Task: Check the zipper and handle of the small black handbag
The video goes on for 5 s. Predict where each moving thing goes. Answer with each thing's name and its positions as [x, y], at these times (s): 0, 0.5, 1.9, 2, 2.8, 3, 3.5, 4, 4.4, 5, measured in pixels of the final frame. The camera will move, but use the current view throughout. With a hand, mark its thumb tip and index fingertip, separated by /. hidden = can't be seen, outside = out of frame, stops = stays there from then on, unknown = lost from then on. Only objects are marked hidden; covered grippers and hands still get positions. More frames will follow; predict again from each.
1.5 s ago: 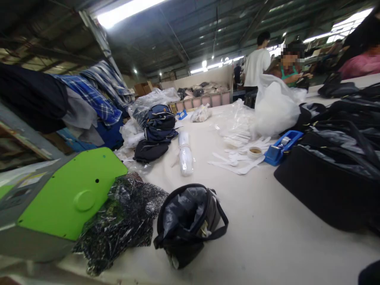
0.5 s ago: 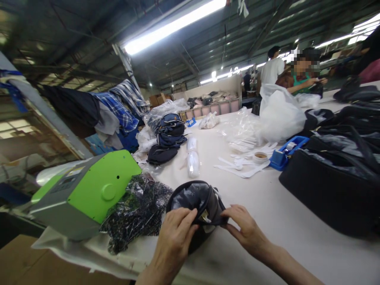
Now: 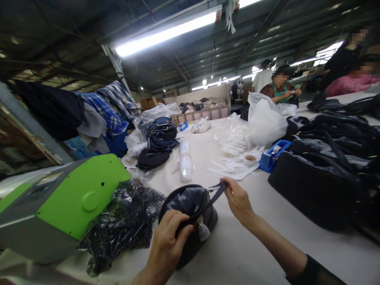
left hand: [187, 224]/[189, 223] [184, 217]/[179, 220] [161, 209]/[159, 205] [162, 209]/[159, 205] [161, 206]/[160, 203] [161, 204]/[162, 206] [167, 226]/[171, 218] [159, 213]/[160, 221] [160, 213]/[165, 204] [208, 221]/[202, 194]
right hand: [224, 186]/[220, 181] [210, 177]/[211, 180] [211, 185]/[209, 185] [212, 186]/[209, 186] [219, 189]/[216, 184] [219, 190]/[213, 184] [216, 188]/[215, 186] [218, 190]/[215, 187] [217, 193]/[219, 202] [218, 198]/[217, 202]

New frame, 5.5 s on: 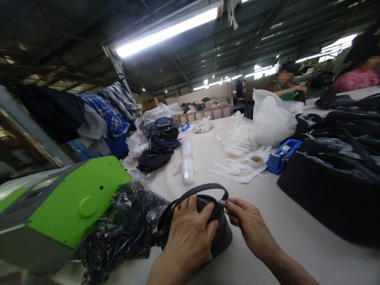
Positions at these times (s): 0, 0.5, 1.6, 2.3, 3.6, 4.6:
small black handbag: [199, 226] [199, 229] [190, 238] [185, 242] [186, 238] [184, 239]
left hand: [212, 218]/[215, 206] [204, 216]/[201, 201] [180, 226]/[171, 201] [171, 236]/[178, 222] [151, 226]/[164, 220] [164, 226]/[163, 226]
right hand: [225, 201]/[224, 208] [212, 198]/[212, 208] [194, 203]/[198, 211] [190, 208]/[194, 215] [189, 209]/[193, 216] [191, 211]/[197, 221]

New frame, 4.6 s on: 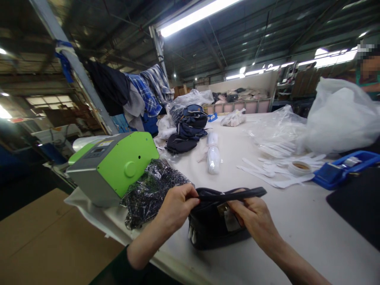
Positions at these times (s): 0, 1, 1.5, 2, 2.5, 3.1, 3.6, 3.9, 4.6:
small black handbag: [217, 219] [218, 218] [217, 220] [214, 224] [218, 225] [212, 226] [211, 225] [211, 224] [211, 221]
left hand: [198, 201]/[198, 202] [200, 204]/[202, 184] [203, 206]/[209, 193] [212, 237]/[208, 194] [211, 231]/[212, 200] [214, 238]/[202, 202] [213, 234]/[202, 211] [210, 232]/[202, 213] [211, 225]/[206, 214]
right hand: [228, 197]/[231, 207] [228, 198]/[228, 207] [225, 198]/[227, 206] [223, 197]/[222, 203] [219, 207]/[226, 213] [212, 207]/[218, 215] [213, 206]/[219, 215] [212, 206]/[218, 215] [210, 203]/[216, 213]

